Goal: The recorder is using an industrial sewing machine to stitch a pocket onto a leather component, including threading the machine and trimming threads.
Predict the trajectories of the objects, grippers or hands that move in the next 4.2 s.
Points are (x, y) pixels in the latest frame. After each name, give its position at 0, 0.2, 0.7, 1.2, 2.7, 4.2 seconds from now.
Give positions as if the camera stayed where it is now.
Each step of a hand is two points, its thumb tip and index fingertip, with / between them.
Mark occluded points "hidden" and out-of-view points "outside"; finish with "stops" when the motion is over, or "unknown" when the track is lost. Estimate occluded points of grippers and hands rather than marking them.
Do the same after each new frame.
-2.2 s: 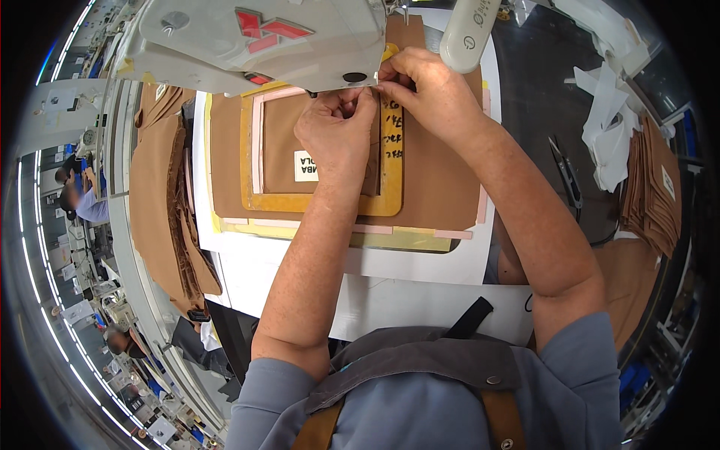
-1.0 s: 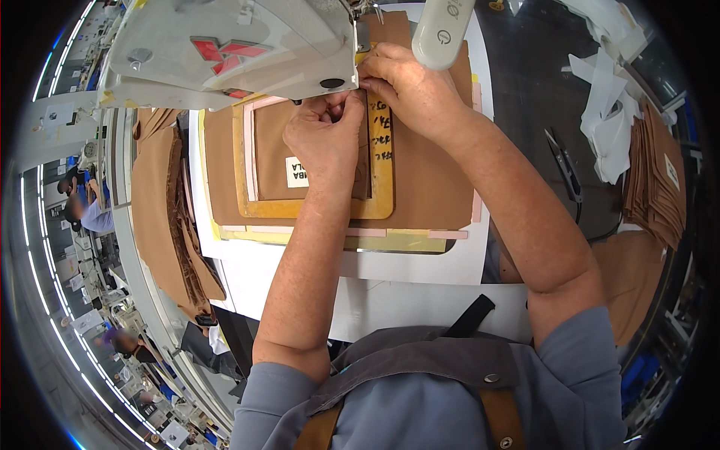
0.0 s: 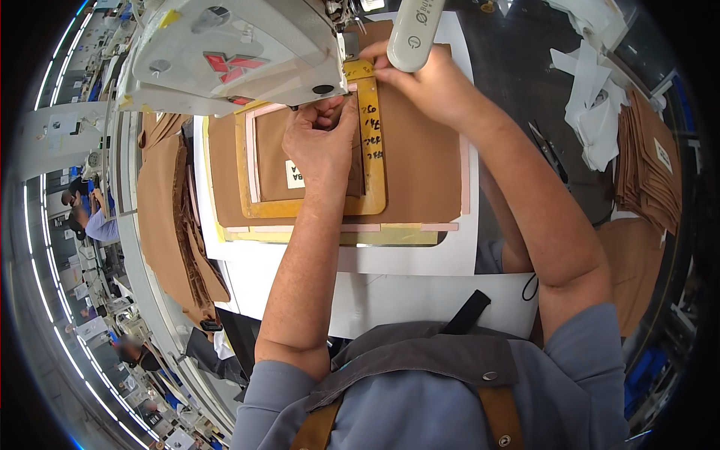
dark metal thread snips: (549, 153) (549, 153) (549, 153) hidden (452, 197) (548, 134)
thin sewing thread: (354, 92) (352, 95) (358, 109) (413, 162) (421, 149) (438, 224)
left hand: (346, 105)/(334, 102) (348, 102)/(336, 101) (349, 122)/(343, 118) (404, 176)/(396, 175) (413, 158)/(407, 158) (431, 371)/(434, 362)
right hand: (376, 69)/(369, 57) (352, 91)/(347, 78) (372, 91)/(368, 74) (430, 155)/(438, 155) (443, 146)/(425, 174) (525, 118)/(521, 118)

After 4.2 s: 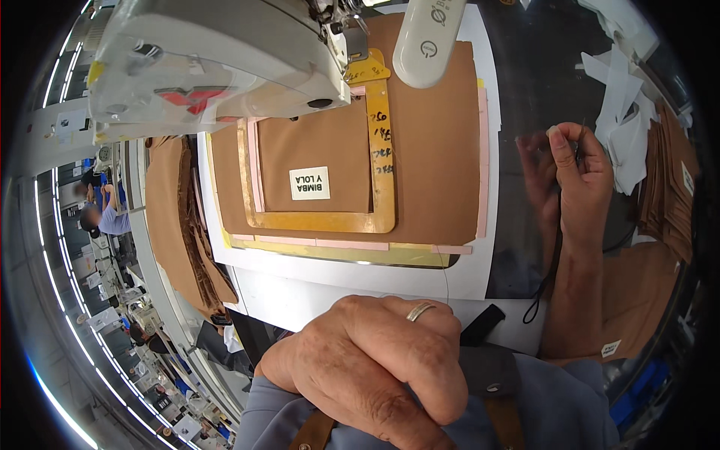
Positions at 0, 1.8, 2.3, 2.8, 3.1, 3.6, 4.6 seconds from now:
dark metal thread snips: (579, 157) (566, 154) (567, 154) (567, 154) (568, 154) (567, 163) (586, 191)
thin sewing thread: (447, 281) (359, 98) stops
left hand: (417, 436)/(421, 428) (354, 106)/(350, 102) stops
right hand: (554, 134)/(549, 133) (545, 130)/(545, 135) (546, 130)/(544, 134) (546, 130)/(544, 134) (545, 130)/(545, 133) (546, 135)/(550, 130) (367, 106)/(377, 94)

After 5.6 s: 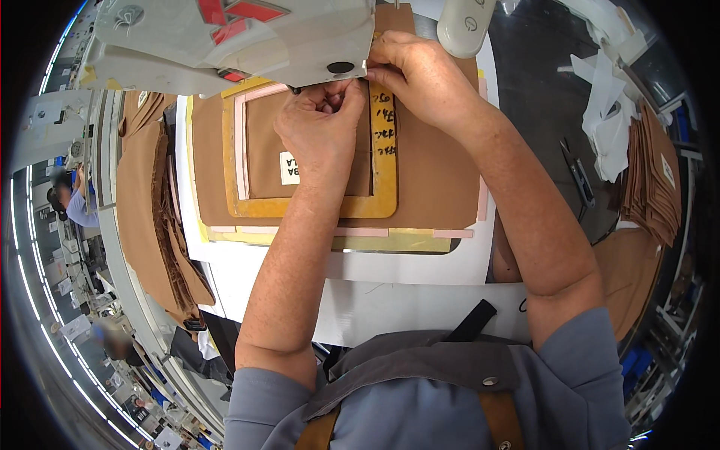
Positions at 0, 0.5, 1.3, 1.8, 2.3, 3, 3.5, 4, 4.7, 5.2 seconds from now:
thin sewing thread: (363, 79) (366, 78) (394, 121) (416, 125) (381, 107) (382, 66) (383, 69) (382, 69) (383, 58) hidden
left hand: (351, 87)/(343, 86) (357, 87)/(346, 85) (385, 126)/(380, 118) (416, 141)/(407, 117) (375, 116)/(370, 115) (379, 123)/(375, 103) (377, 124)/(376, 103) (358, 109)/(348, 93) (365, 125)/(363, 101) (355, 125)/(358, 114)
right hand: (372, 73)/(363, 60) (372, 60)/(370, 53) (566, 41)/(554, 34) (419, 117)/(409, 97) (390, 109)/(395, 110) (377, 70)/(377, 67) (374, 72)/(377, 68) (376, 76)/(379, 67) (388, 85)/(384, 58) (599, 113)/(603, 97)

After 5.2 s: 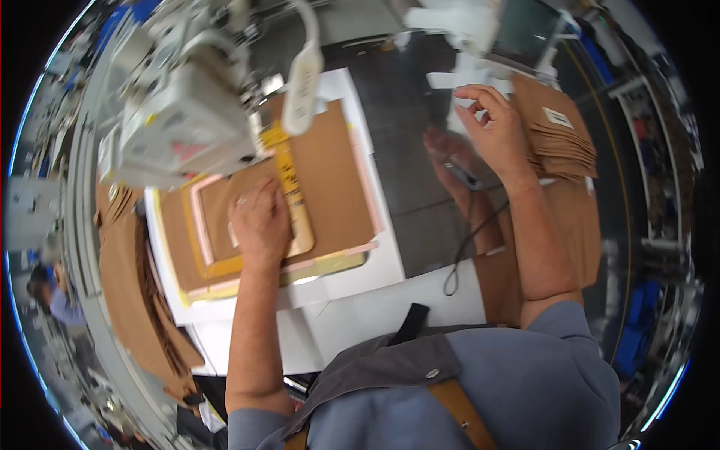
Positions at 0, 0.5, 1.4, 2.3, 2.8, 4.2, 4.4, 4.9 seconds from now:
thin sewing thread: hidden hidden hidden (281, 162) (281, 151) stops
left hand: (277, 192)/(276, 183) (271, 194)/(272, 183) (270, 197)/(271, 188) (276, 170)/(265, 164) (279, 162)/(273, 168) (279, 161)/(273, 167) (278, 160)/(274, 165) (275, 169)/(272, 166)
right hand: (459, 110)/(459, 95) (512, 77)/(534, 67) (505, 76)/(523, 67) (286, 164)/(285, 146) (286, 153)/(287, 147) (285, 152)/(283, 144) stops

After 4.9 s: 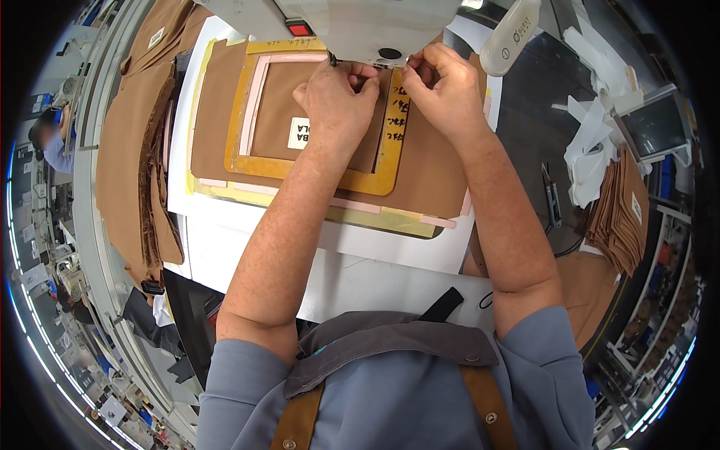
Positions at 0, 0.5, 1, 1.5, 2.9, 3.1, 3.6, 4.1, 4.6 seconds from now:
thin sewing thread: (401, 66) (386, 70) (392, 68) (390, 69) (418, 103) (424, 109) (403, 86) (405, 64) (405, 64)
left hand: (373, 84)/(370, 79) (382, 79)/(372, 78) (381, 76)/(374, 78) (381, 77)/(373, 78) (422, 117)/(417, 99) (420, 120)/(419, 108) (399, 95)/(392, 90) (379, 90)/(369, 85) (378, 91)/(371, 86)
right hand: (406, 72)/(404, 59) (395, 76)/(401, 60) (399, 71)/(401, 61) (397, 74)/(401, 63) (425, 103)/(423, 101) (425, 111)/(419, 111) (409, 85)/(409, 85) (403, 62)/(401, 64) (405, 64)/(400, 64)

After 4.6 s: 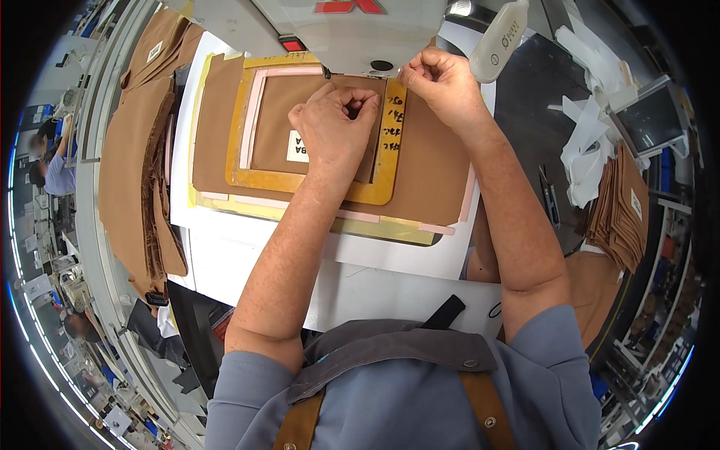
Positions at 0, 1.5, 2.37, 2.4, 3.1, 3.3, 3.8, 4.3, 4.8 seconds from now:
left hand: (374, 101)/(367, 96) (366, 92)/(357, 93) (298, 128)/(294, 117) (303, 128)/(298, 118) (270, 144)/(265, 142) (276, 153)/(273, 147) (280, 167)/(281, 160) (321, 169)/(326, 162) (355, 197)/(365, 184)
right hand: (400, 73)/(394, 73) (403, 63)/(405, 51) (578, 116)/(579, 103) (595, 126)/(597, 113) (626, 138)/(648, 145) (627, 133)/(651, 141) (621, 121)/(648, 130) (635, 128)/(658, 139) (637, 131)/(661, 141)

